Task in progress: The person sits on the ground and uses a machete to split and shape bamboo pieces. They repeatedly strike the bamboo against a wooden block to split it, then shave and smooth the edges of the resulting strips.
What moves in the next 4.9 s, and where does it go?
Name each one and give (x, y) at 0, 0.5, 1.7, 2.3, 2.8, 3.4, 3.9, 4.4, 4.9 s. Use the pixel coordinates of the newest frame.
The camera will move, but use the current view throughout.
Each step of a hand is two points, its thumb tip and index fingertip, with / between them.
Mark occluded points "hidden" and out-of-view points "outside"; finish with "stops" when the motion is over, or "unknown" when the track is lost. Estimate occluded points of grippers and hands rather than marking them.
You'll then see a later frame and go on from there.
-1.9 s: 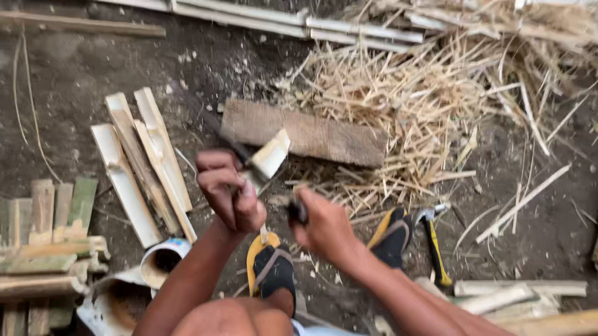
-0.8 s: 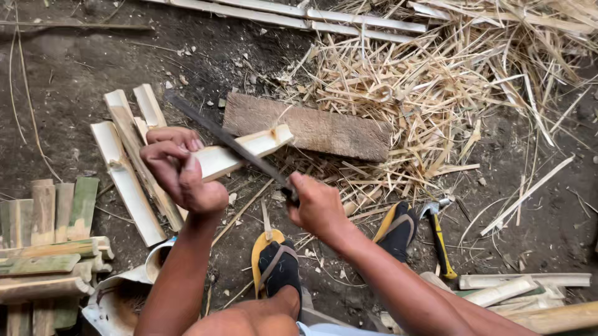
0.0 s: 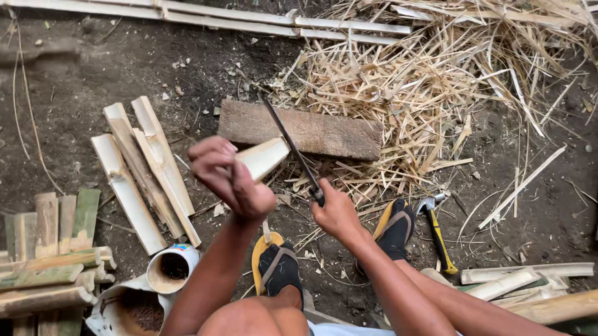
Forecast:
machete with dark blade: (292, 147) (229, 167) (275, 157) (308, 151) (316, 137) (287, 122) (290, 104) (298, 140) (289, 119)
split bamboo piece with tan back: (257, 161) (261, 162) (252, 165) (241, 113) (264, 131) (293, 153) (292, 154) (287, 149) (276, 134)
left hand: (236, 161)/(223, 157) (230, 170)/(220, 166) (223, 175)/(209, 172) (217, 94)/(212, 100) (286, 134)/(277, 133) (296, 167)/(272, 169) (296, 170)/(274, 166) (289, 155)/(265, 161) (279, 141)/(246, 144)
right hand: (315, 203)/(318, 195) (292, 235)/(295, 217) (296, 194)/(302, 187) (311, 187)/(318, 183) (329, 191)/(333, 178) (326, 200)/(329, 188) (327, 203)/(334, 196) (313, 177)/(318, 171) (306, 177)/(314, 164)

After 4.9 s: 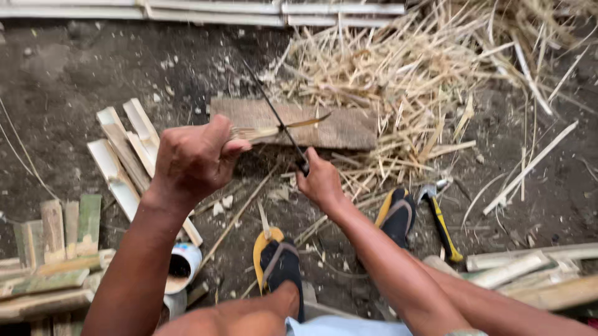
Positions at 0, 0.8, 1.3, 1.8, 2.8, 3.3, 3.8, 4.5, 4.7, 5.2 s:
machete with dark blade: (278, 119) (299, 131) (254, 140) (276, 153) (278, 149) (264, 151) (296, 140) (253, 112) (273, 135) (272, 131)
split bamboo piece with tan back: (250, 135) (249, 135) (256, 146) (243, 149) (231, 142) (230, 143) (235, 140) (238, 153) (238, 156) (249, 158)
left hand: (252, 143)/(223, 148) (233, 146)/(211, 153) (246, 165)/(225, 163) (214, 157)/(204, 157) (194, 143)/(188, 156) (196, 135)/(191, 152) (199, 128)/(197, 140) (239, 162)/(224, 153) (243, 168)/(223, 157) (249, 179)/(226, 166)
right hand: (299, 175)/(306, 162) (306, 173)/(314, 163) (299, 214)/(298, 186) (306, 194)/(303, 179) (296, 186)/(296, 168) (284, 194)/(283, 174) (309, 184)/(316, 170) (293, 213)/(298, 194) (293, 189)/(300, 173) (299, 193)/(304, 182)

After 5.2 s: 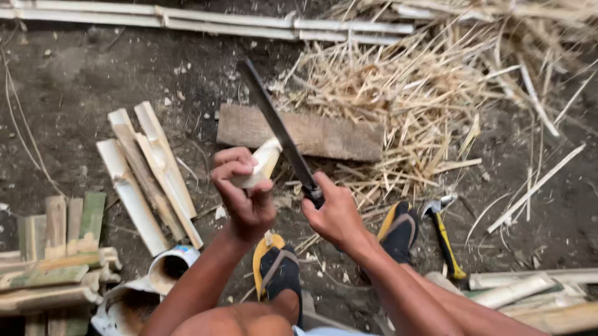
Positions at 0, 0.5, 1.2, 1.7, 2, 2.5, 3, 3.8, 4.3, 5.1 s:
machete with dark blade: (283, 137) (267, 116) (281, 135) (284, 136) (272, 138) (273, 138) (270, 145) (276, 136) (246, 155) (273, 145)
split bamboo piece with tan back: (262, 162) (260, 166) (258, 157) (234, 152) (234, 154) (226, 148) (226, 148) (230, 154) (224, 153) (223, 150)
left hand: (261, 183)/(239, 169) (267, 179)/(245, 169) (262, 175)/(240, 163) (218, 175)/(203, 160) (220, 175)/(204, 160) (188, 167)/(180, 154) (213, 169)/(199, 155) (212, 178)/(202, 161) (180, 165)/(177, 154) (187, 155)/(174, 144)
right hand: (306, 199)/(311, 189) (304, 217)/(307, 204) (299, 190)/(306, 177) (302, 186)/(308, 173) (291, 198)/(294, 190) (292, 194)/(296, 186) (294, 204)/(299, 193) (300, 200)/(303, 192) (291, 209)/(292, 198) (300, 201)/(304, 193)

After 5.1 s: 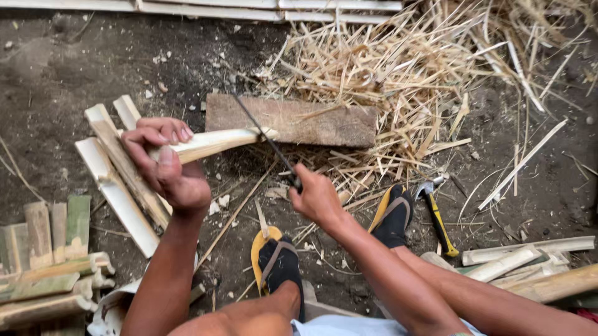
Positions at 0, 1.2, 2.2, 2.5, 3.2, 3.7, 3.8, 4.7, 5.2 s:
machete with dark blade: (264, 136) (336, 148) (266, 144) (258, 136) (268, 132) (289, 142) (290, 138) (261, 162) (302, 144)
split bamboo piece with tan back: (213, 144) (259, 119) (240, 143) (233, 137) (232, 129) (233, 137) (235, 132) (258, 154) (245, 154)
left hand: (176, 151)/(160, 139) (281, 122)/(273, 113) (207, 143)/(201, 148) (184, 132)/(188, 142) (185, 126)/(188, 136) (190, 123)/(194, 130) (190, 110)/(192, 117) (215, 157)/(211, 180) (195, 148)/(199, 170)
right hand: (295, 192)/(299, 184) (332, 182)/(338, 179) (290, 188)/(294, 176) (293, 194)/(300, 177) (290, 184)/(297, 172) (296, 186)/(303, 174) (302, 182)/(309, 169) (299, 208)/(300, 196) (315, 177)/(318, 170)

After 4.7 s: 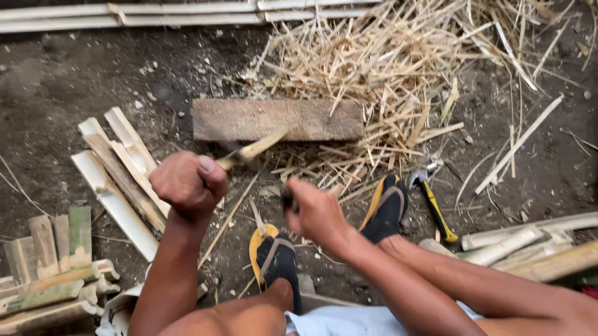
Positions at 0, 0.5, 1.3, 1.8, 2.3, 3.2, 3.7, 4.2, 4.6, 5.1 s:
machete with dark blade: (250, 163) (293, 144) (246, 153) (270, 146) (292, 136) (266, 147) (294, 142) (278, 128) (290, 132) (286, 132)
split bamboo piece with tan back: (243, 154) (231, 156) (235, 153) (229, 145) (228, 137) (239, 135) (224, 129) (225, 130) (225, 127) (224, 121)
left hand: (200, 159)/(199, 183) (182, 152)/(188, 174) (177, 147)/(186, 171) (173, 142)/(184, 165) (174, 123)/(187, 148) (243, 147)/(218, 134) (203, 127)/(186, 126) (227, 133)/(202, 128) (210, 123)/(189, 123) (215, 115)/(197, 120)
right hand: (291, 205)/(291, 194) (308, 175)/(311, 168) (298, 197)/(295, 186) (299, 184)/(302, 171) (303, 182)/(309, 164) (282, 188)/(281, 154) (304, 180)/(306, 156) (294, 178)/(302, 166) (302, 172)/(311, 159) (300, 180)/(306, 169)

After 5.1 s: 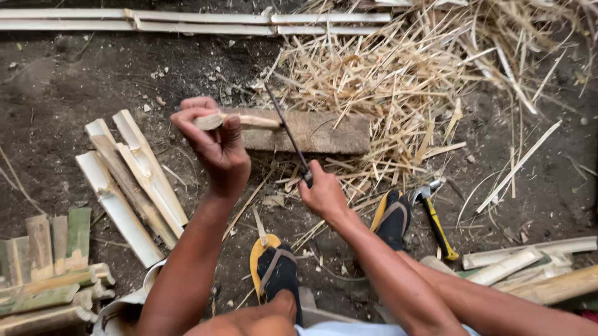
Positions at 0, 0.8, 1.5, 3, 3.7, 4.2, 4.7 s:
machete with dark blade: (290, 135) (295, 143) (277, 148) (132, 227) (196, 164) (283, 133) (287, 137)
split bamboo piece with tan back: (239, 121) (231, 124) (153, 120) (12, 320) stops
split bamboo piece with white inside: (119, 209) (119, 209) (119, 209) (119, 209) (157, 177) (257, 154) (273, 146)
left hand: (229, 115)/(209, 119) (216, 111)/(199, 118) (198, 113)/(193, 121) (66, 235)/(61, 234) (164, 187)/(168, 190) (216, 107)/(229, 111) (258, 135)/(246, 121)
right hand: (302, 183)/(308, 173) (302, 179)/(309, 167) (280, 186)/(288, 184) (171, 246)/(180, 237) (235, 201)/(235, 185) (299, 184)/(308, 174) (299, 191)/(309, 182)

